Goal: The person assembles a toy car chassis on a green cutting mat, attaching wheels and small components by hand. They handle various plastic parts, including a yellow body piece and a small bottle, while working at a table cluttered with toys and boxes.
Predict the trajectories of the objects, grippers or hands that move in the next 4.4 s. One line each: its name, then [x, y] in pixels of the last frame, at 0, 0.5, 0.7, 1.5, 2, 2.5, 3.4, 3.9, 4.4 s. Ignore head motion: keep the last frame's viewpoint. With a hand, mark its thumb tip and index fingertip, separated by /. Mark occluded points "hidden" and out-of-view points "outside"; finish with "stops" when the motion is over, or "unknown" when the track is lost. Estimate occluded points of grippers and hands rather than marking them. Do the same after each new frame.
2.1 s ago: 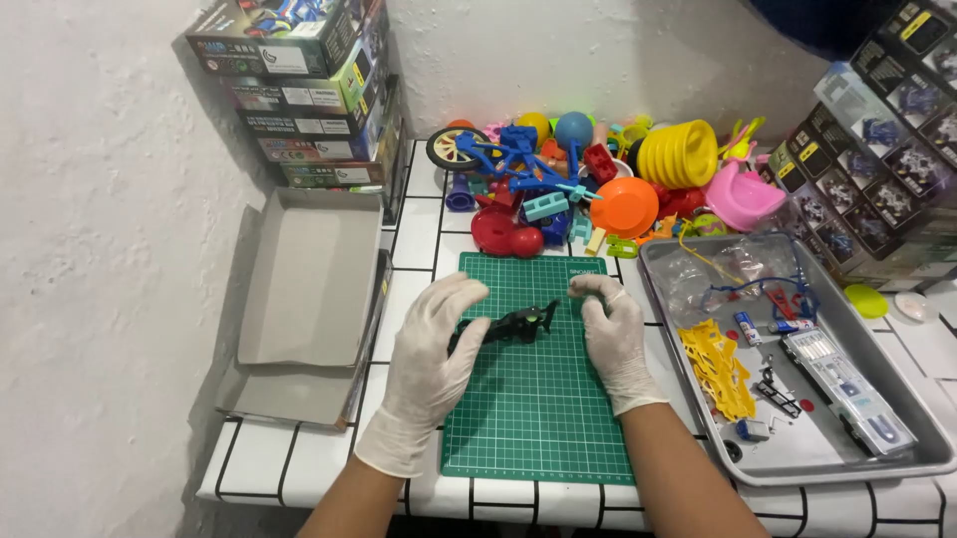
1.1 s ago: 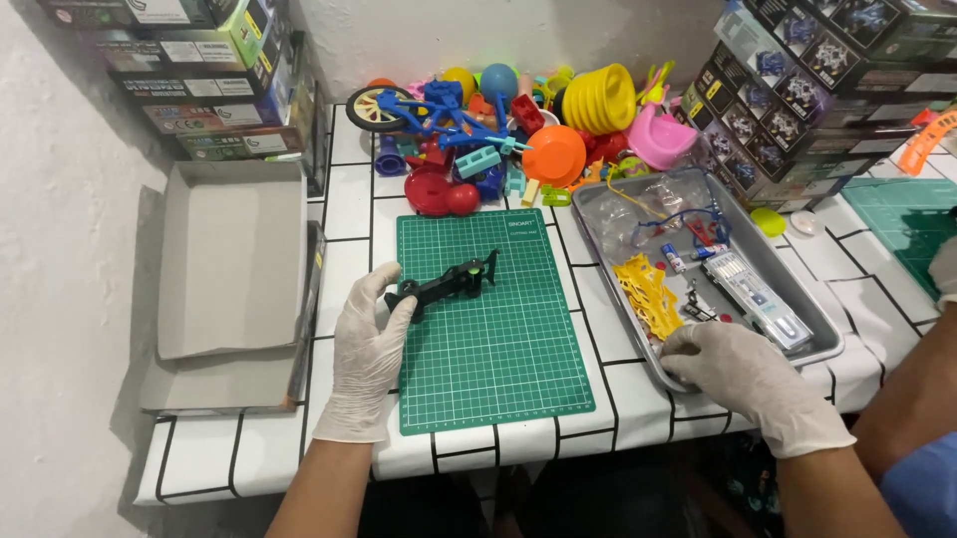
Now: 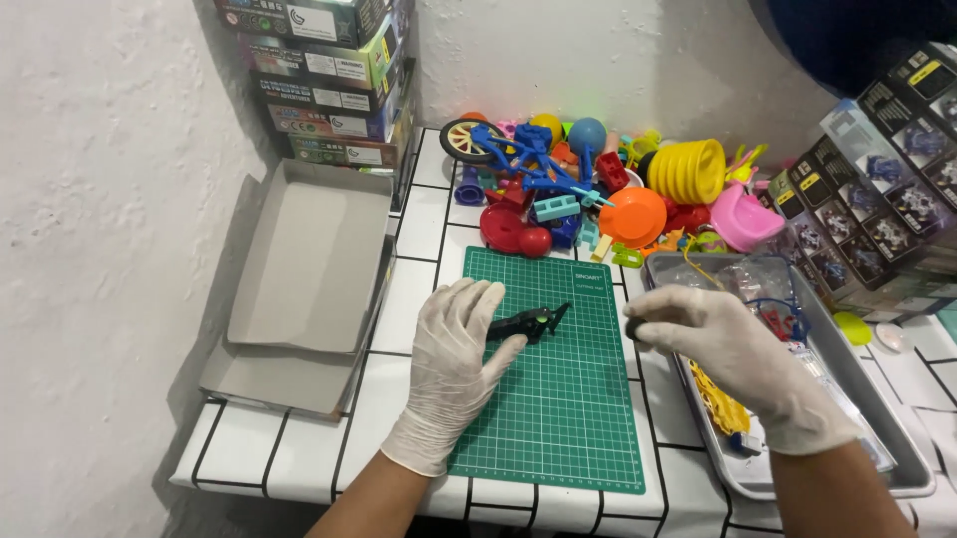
small black wheel: [636, 329] [560, 297] [558, 301] [548, 305] [544, 304] [543, 302] [536, 293] stops
left hand: [525, 330]/[496, 285] [503, 320]/[496, 308] [503, 321]/[499, 311] [508, 318]/[496, 318] stops
right hand: [640, 335]/[623, 317] [560, 290]/[548, 297] [558, 294]/[544, 304] [541, 297]/[534, 301] [538, 296]/[530, 297] [535, 289]/[529, 291] [544, 295]/[527, 282] [543, 305]/[531, 287] [538, 310]/[529, 295]

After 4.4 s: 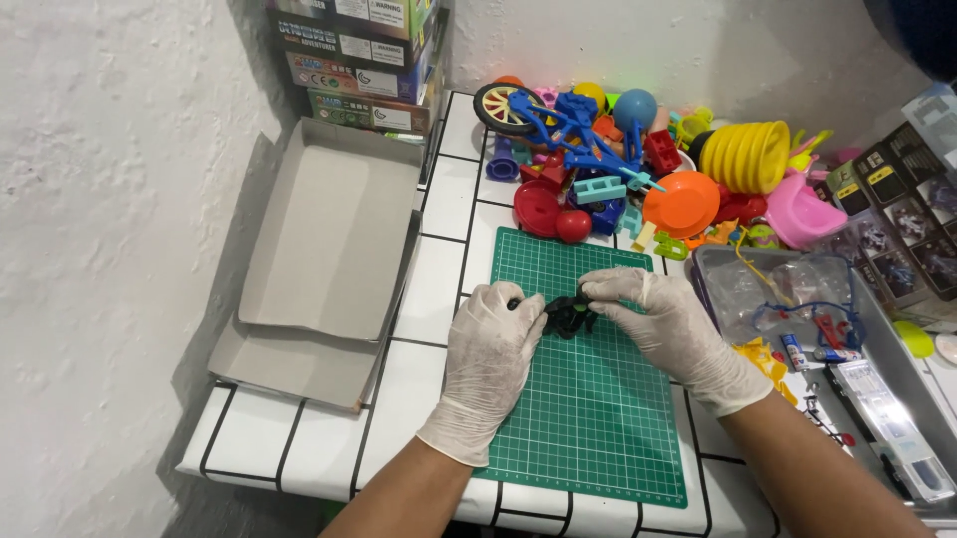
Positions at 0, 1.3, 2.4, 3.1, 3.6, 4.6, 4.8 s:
black toy car chassis: [559, 315] [560, 318] [541, 310] [542, 325] stops
small black wheel: [585, 291] [585, 301] [570, 276] [571, 296] [566, 300] stops
left hand: [550, 312]/[534, 314] [548, 315]/[540, 314] [533, 286]/[530, 282] [536, 301]/[537, 301] [534, 305]/[534, 306] [538, 313]/[538, 311] [539, 314]/[539, 314]
right hand: [585, 305]/[576, 288] [590, 307]/[578, 301] [563, 372]/[610, 235] [554, 374]/[570, 272] [556, 376]/[562, 282] stops

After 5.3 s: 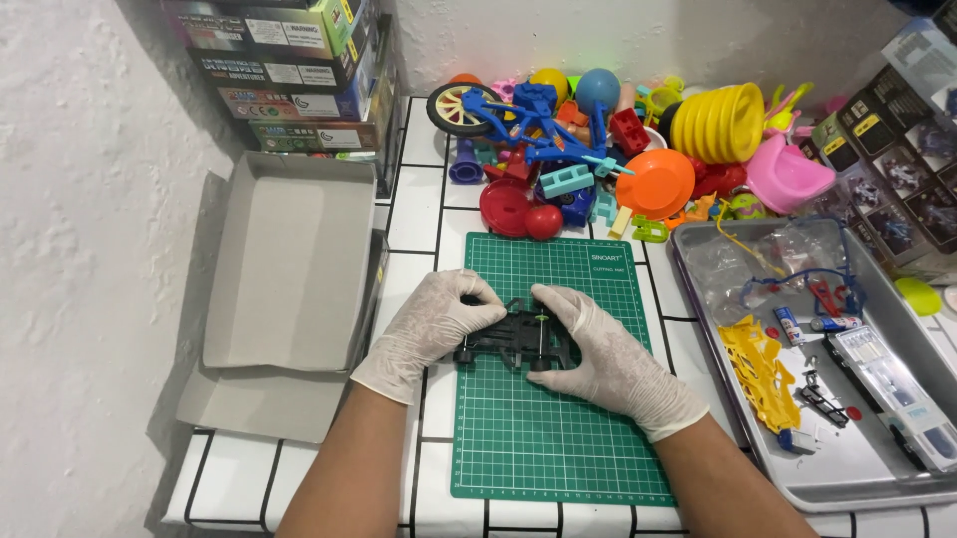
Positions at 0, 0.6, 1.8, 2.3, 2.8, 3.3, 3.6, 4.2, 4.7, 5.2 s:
black toy car chassis: [510, 335] [510, 333] [510, 332] [524, 307] [551, 297] [535, 289] [533, 284] [533, 283] [535, 283] [567, 298]
small black wheel: [538, 305] [539, 301] [537, 304] [542, 267] [541, 248] [523, 245] [520, 239] [518, 238] [520, 238] [549, 249]
left hand: [505, 319]/[506, 316] [501, 314]/[503, 314] [503, 314]/[502, 314] [509, 292]/[506, 286] [543, 309]/[532, 289] [519, 292]/[514, 282] [517, 289]/[512, 280] [517, 288]/[510, 281] [516, 288]/[511, 280] [552, 298]/[539, 293]
right hand: [537, 381]/[531, 284] [537, 376]/[531, 282] [537, 374]/[528, 288] [540, 349]/[576, 236] [601, 267]/[602, 246] [590, 289]/[603, 241] [583, 303]/[592, 244] [586, 304]/[592, 243] [584, 308]/[565, 267] [597, 277]/[599, 251]

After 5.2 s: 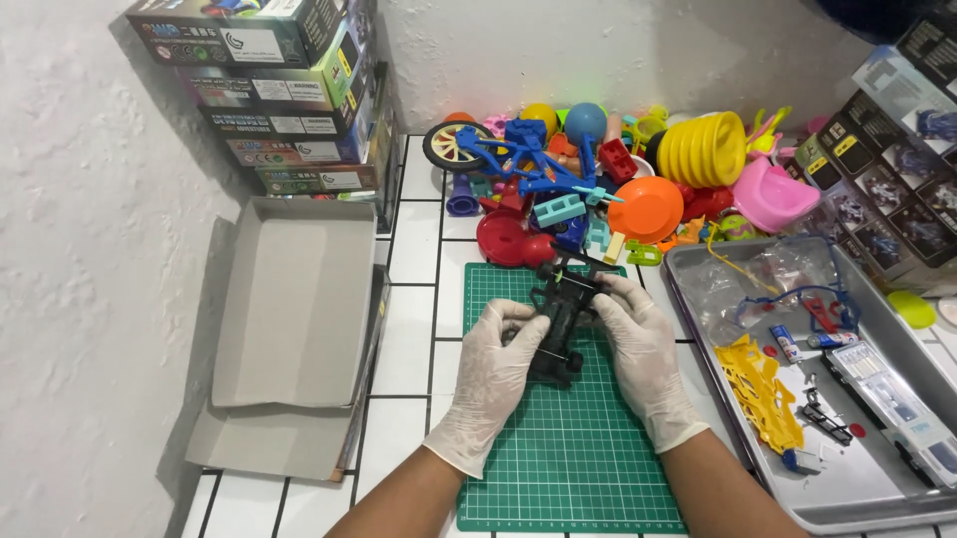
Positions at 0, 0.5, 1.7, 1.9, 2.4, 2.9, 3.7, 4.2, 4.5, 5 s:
black toy car chassis: [564, 320] [561, 338] [575, 324] [576, 324] [574, 325] [573, 324] [570, 322] [542, 361] [540, 364] [531, 365]
left hand: [549, 321]/[537, 316] [536, 314]/[555, 286] [560, 338]/[569, 320] [563, 341]/[574, 320] [556, 341]/[566, 321] [554, 337]/[564, 318] [554, 329]/[564, 315] [530, 302]/[530, 300] [526, 305]/[526, 309] [520, 307]/[522, 309]
right hand: [592, 298]/[594, 273] [581, 307]/[582, 277] [541, 357]/[589, 269] [543, 356]/[584, 272] [544, 353]/[580, 276] [543, 355]/[580, 276] [538, 354]/[583, 275] [565, 317]/[562, 297] [589, 331]/[568, 307] [590, 335]/[572, 282]

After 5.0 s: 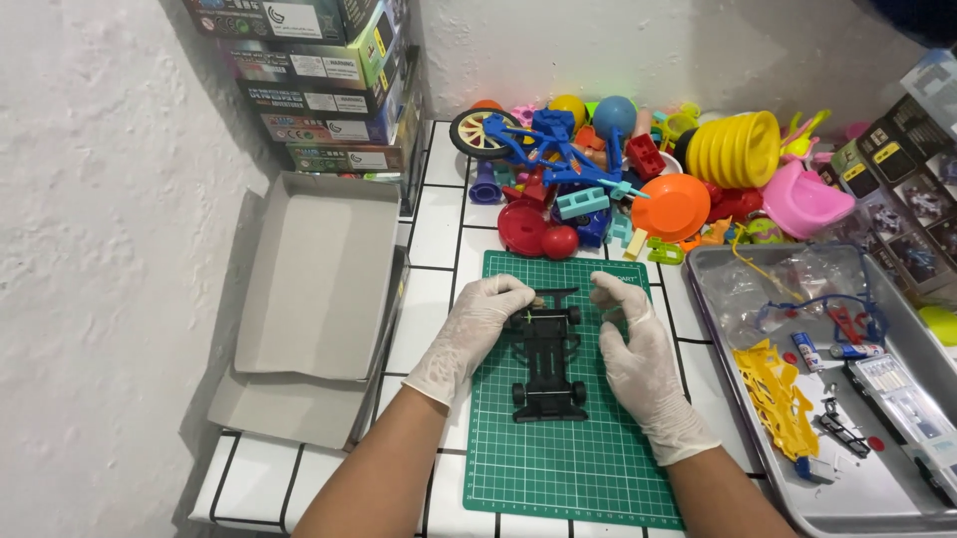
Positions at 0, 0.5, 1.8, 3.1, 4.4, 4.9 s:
black toy car chassis: [547, 356] [550, 356] [553, 343] [555, 327] [573, 322] [567, 305]
left hand: [540, 298]/[542, 299] [539, 299]/[539, 300] [551, 310]/[545, 289] [541, 293]/[529, 270] [580, 326]/[575, 316] [566, 295]/[572, 288]
right hand: [608, 330]/[594, 276] [612, 327]/[580, 285] [577, 323]/[578, 292] [592, 313]/[602, 284] [632, 286]/[620, 259] [581, 311]/[577, 304]

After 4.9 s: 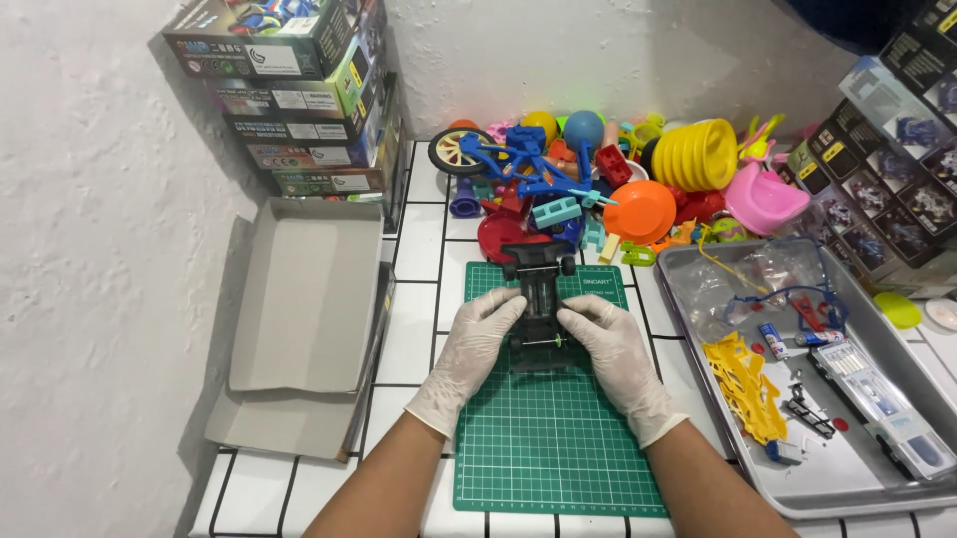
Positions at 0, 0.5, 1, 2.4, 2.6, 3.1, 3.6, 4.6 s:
black toy car chassis: [540, 308] [536, 306] [548, 327] [563, 338] stops
small black wheel: [570, 342] [568, 353] [567, 365] [588, 372] stops
left hand: [536, 298]/[543, 291] [534, 291]/[536, 284] [554, 313]/[551, 308] [566, 330]/[558, 327] [568, 331]/[559, 330] [563, 326]/[556, 331] [555, 326]/[553, 327] [553, 322]/[551, 326]
right hand: [554, 312]/[550, 306] [552, 315]/[549, 305] [561, 309]/[565, 281] [553, 308]/[551, 301] [547, 304]/[552, 299] [546, 307]/[547, 298] [555, 306]/[561, 298] [561, 306]/[565, 301]

